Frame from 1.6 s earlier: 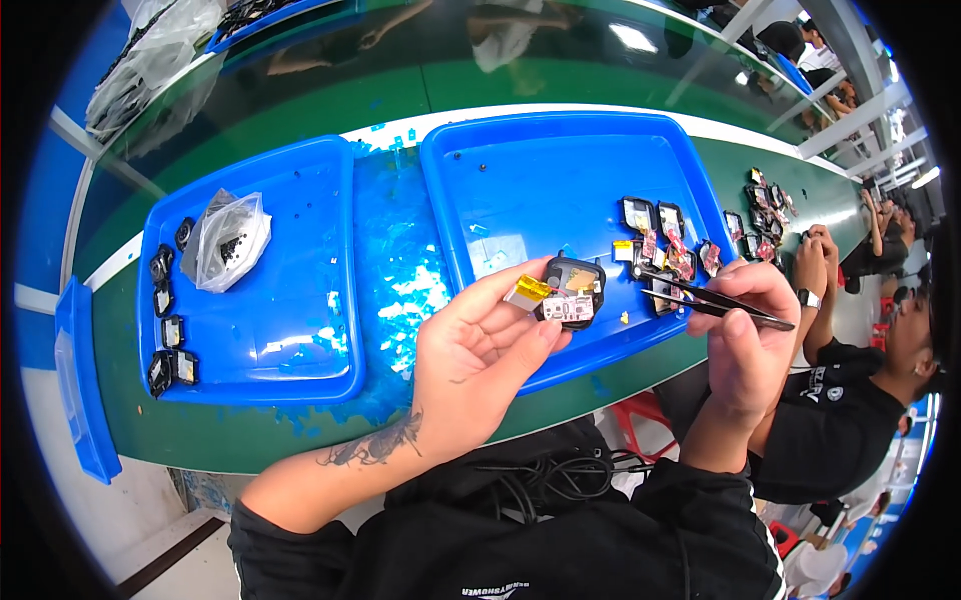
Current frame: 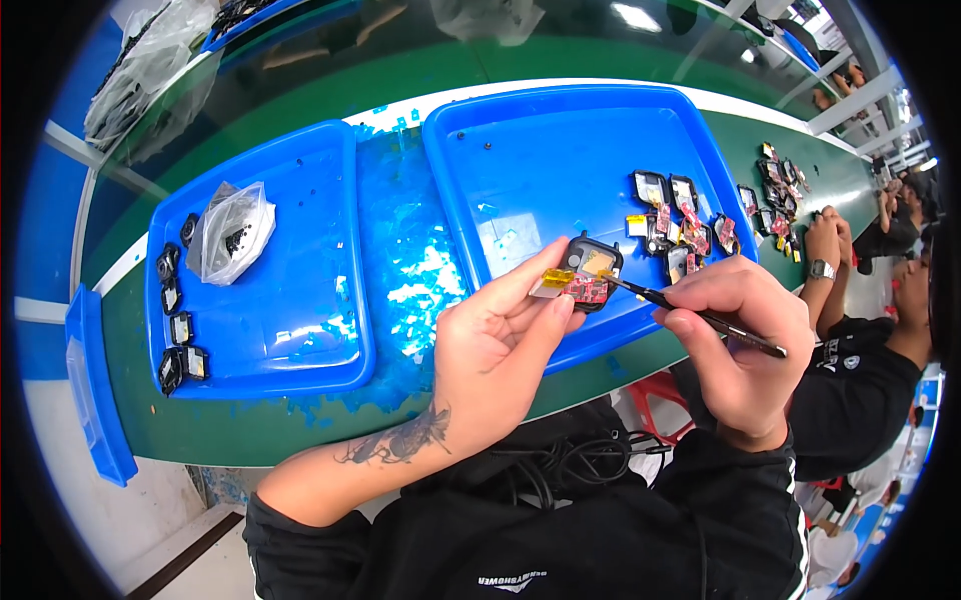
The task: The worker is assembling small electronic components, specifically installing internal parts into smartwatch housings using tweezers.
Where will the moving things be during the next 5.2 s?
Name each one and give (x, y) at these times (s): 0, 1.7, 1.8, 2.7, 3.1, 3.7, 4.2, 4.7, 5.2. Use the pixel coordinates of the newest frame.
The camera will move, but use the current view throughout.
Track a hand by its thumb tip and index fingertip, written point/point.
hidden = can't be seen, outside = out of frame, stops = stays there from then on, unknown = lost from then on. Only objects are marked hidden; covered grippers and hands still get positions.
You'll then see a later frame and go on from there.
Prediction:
black tweezers: (695, 313) (659, 284) (656, 281) (592, 14) (590, 30) (647, 147) (754, 194) (729, 190) (702, 174)
smartwatch housing with circuit board and battery: (589, 273) (584, 277) (578, 277) (540, 0) (553, 30) (654, 31) stops
black smartwatch housing: (649, 187) (649, 187) (649, 187) (649, 187) (649, 187) (649, 187) (658, 194) (346, 273) (195, 314)
left hand: (564, 304)/(563, 238) (557, 300)/(558, 248) (557, 298)/(557, 248) (592, 321)/(590, 272) (560, 512)/(601, 502) unknown
right hand: (667, 313)/(680, 295) (583, 306)/(601, 279) (583, 305)/(601, 277) (562, 59)/(579, 53) (558, 48)/(584, 56) (650, 182)/(654, 170) (695, 192)/(684, 176) (707, 201)/(708, 186) (688, 199)/(700, 191)

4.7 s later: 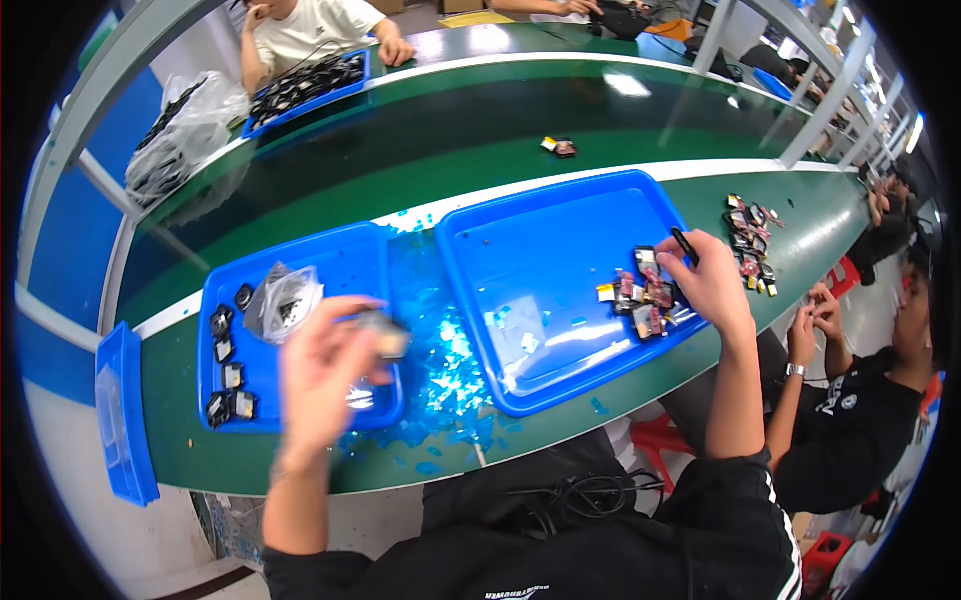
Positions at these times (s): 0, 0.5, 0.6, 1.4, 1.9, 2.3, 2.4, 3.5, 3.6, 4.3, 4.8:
black tweezers: (685, 247) (665, 239) (659, 238) (600, 256) (613, 311) (614, 318) (614, 320) (614, 344) (617, 337) (619, 363) (620, 362)
black smartwatch housing: (383, 337) (244, 367) (243, 364) (252, 363) stops
smartwatch housing with circuit board and battery: (646, 262) (648, 260) (643, 262) (524, 309) (510, 296) (515, 292) (523, 296) (540, 341) stops
left hand: (373, 332)/(378, 311) (236, 362)/(234, 342) (236, 356)/(230, 328) (515, 298)/(530, 296) (490, 299)/(502, 263) (519, 338)/(527, 297) (518, 340)/(532, 302) (549, 369)/(553, 351) (550, 367)/(552, 350) unknown
right hand: (666, 261)/(667, 249) (655, 262)/(666, 253) (653, 259)/(662, 251) (555, 274)/(559, 266) (557, 334)/(561, 322) (564, 337)/(563, 332) (567, 338)/(565, 334) (572, 344)/(572, 340) (570, 345)/(570, 341) (588, 349)/(576, 340) (587, 358)/(579, 348)

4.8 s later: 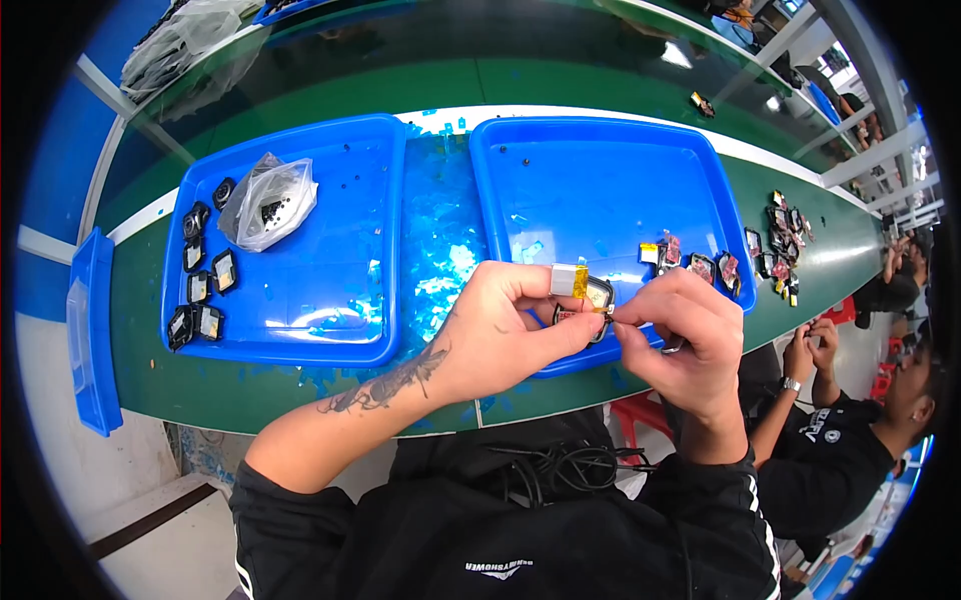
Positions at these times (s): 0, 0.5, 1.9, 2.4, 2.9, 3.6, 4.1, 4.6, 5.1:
black tweezers: (670, 340) (674, 338) (304, 206) (295, 207) (386, 235) (623, 317) (572, 324) (653, 309) (634, 335)
smartwatch housing with circuit board and battery: (590, 300) (597, 306) (598, 426) (599, 435) (510, 266) (536, 302) (505, 294) (527, 284) (535, 296)
left hand: (589, 330)/(595, 309) (596, 348)/(599, 326) (577, 466)/(593, 456) (573, 467)/(587, 455) (517, 294)/(529, 275) (538, 339)/(548, 313) (515, 320)/(524, 312) (541, 314)/(547, 293) (545, 334)/(552, 303)
right hand: (630, 326)/(629, 313) (636, 322)/(635, 311) (306, 219)/(300, 208) (292, 224)/(286, 214) (469, 120)/(480, 117) (576, 311)/(574, 302) (537, 297)/(540, 285) (590, 294)/(596, 286) (575, 308)/(578, 301)

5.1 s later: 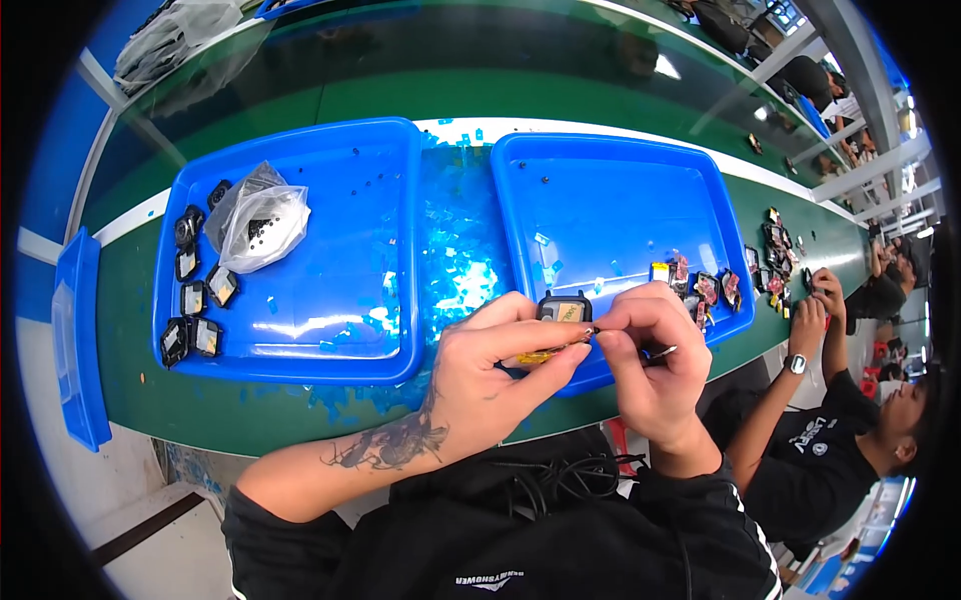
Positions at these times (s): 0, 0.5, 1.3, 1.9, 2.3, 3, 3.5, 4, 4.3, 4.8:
black tweezers: (658, 354) (670, 384) (672, 400) (667, 403) (699, 329) (658, 319) (595, 347) (684, 300) (698, 333) (676, 389)
smartwatch housing with circuit board and battery: (563, 316) (573, 330) (586, 353) (585, 343) (580, 324) (580, 314) (555, 289) (565, 294) (567, 314) (578, 342)
left hand: (573, 354)/(580, 323) (568, 366)/(581, 337) (562, 387)/(591, 362) (566, 381)/(598, 359) (567, 333)/(575, 335) (565, 342)/(580, 330) (543, 309)/(559, 304) (558, 321)/(570, 314) (563, 327)/(570, 324) (568, 359)/(571, 361)
right hand: (601, 328)/(605, 322) (607, 346)/(605, 333) (614, 366)/(611, 343) (612, 368)/(621, 352) (688, 331)/(667, 300) (651, 328)/(661, 307) (621, 332)/(608, 308) (659, 304)/(665, 285) (650, 346)/(655, 316) (632, 391)/(636, 371)

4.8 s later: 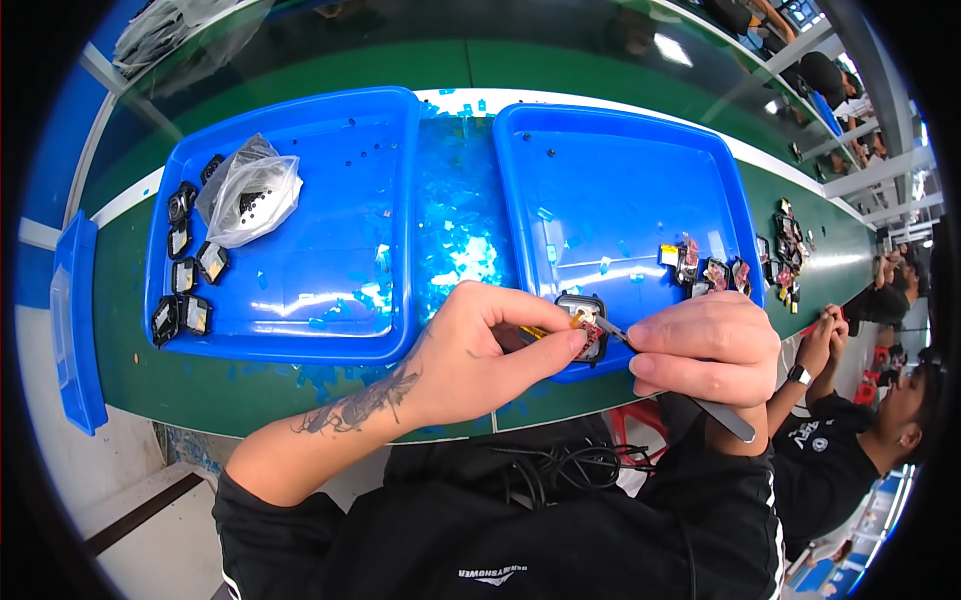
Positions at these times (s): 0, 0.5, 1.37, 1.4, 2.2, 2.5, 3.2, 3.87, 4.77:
black tweezers: (683, 384) (670, 388) (645, 459) (652, 456) (676, 335) (688, 370) (679, 391) (675, 360) (666, 318)
smartwatch housing with circuit board and battery: (580, 327) (586, 335) (555, 352) (553, 352) (552, 322) (560, 324) (563, 328) (567, 332) (555, 309)
left hand: (568, 344)/(571, 347) (581, 375)/(603, 309) (574, 415)/(545, 301) (573, 420)/(539, 300) (571, 384)/(527, 290) (584, 389)/(524, 284) unknown
right hand: (636, 383)/(641, 362) (628, 384)/(637, 365) (602, 413)/(623, 399) (600, 413)/(625, 394) (660, 336)/(660, 312) (639, 373)/(654, 346) (610, 390)/(633, 361) (635, 356)/(637, 340) (631, 310)/(619, 299)

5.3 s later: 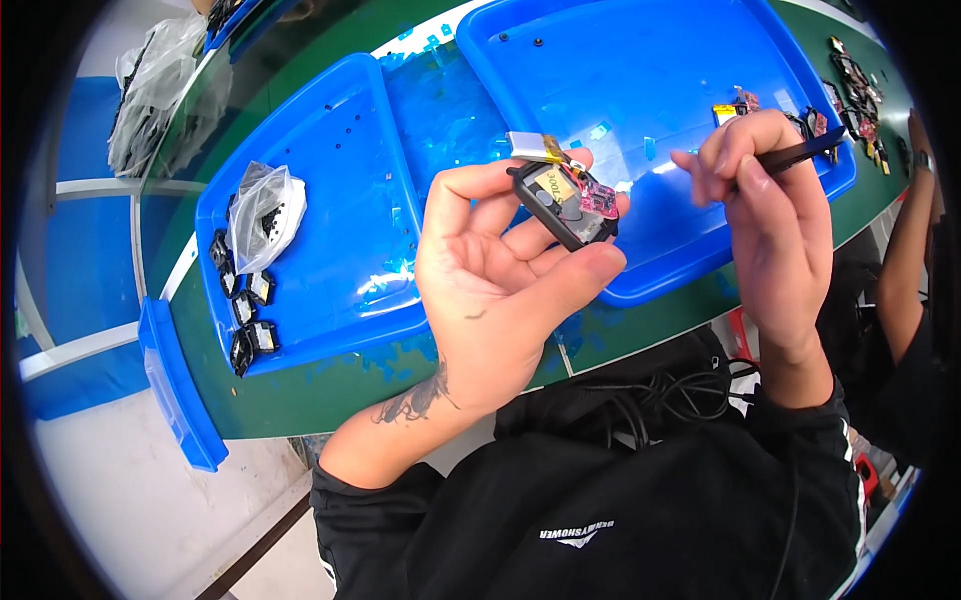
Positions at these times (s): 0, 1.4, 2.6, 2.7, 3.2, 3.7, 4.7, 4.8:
black tweezers: (781, 157) (767, 306) (751, 296) (709, 274) (685, 222) (716, 156) (681, 224) (649, 260)
smartwatch housing with circuit board and battery: (566, 202) (607, 211) (619, 213) (613, 218) (596, 221) (615, 183) (599, 227) (598, 235)
left hand: (605, 253)/(521, 153) (580, 246)/(569, 154) (616, 273)/(583, 163) (615, 278)/(586, 184) (596, 255)/(585, 182) (618, 233)/(596, 126) (602, 287)/(595, 158) (597, 287)/(595, 165)
right hand: (745, 170)/(724, 159) (662, 267)/(676, 215) (639, 271)/(651, 218) (625, 269)/(633, 222) (601, 248)/(612, 232) (616, 177)/(621, 176) (646, 193)/(658, 175) (657, 206)/(667, 191)

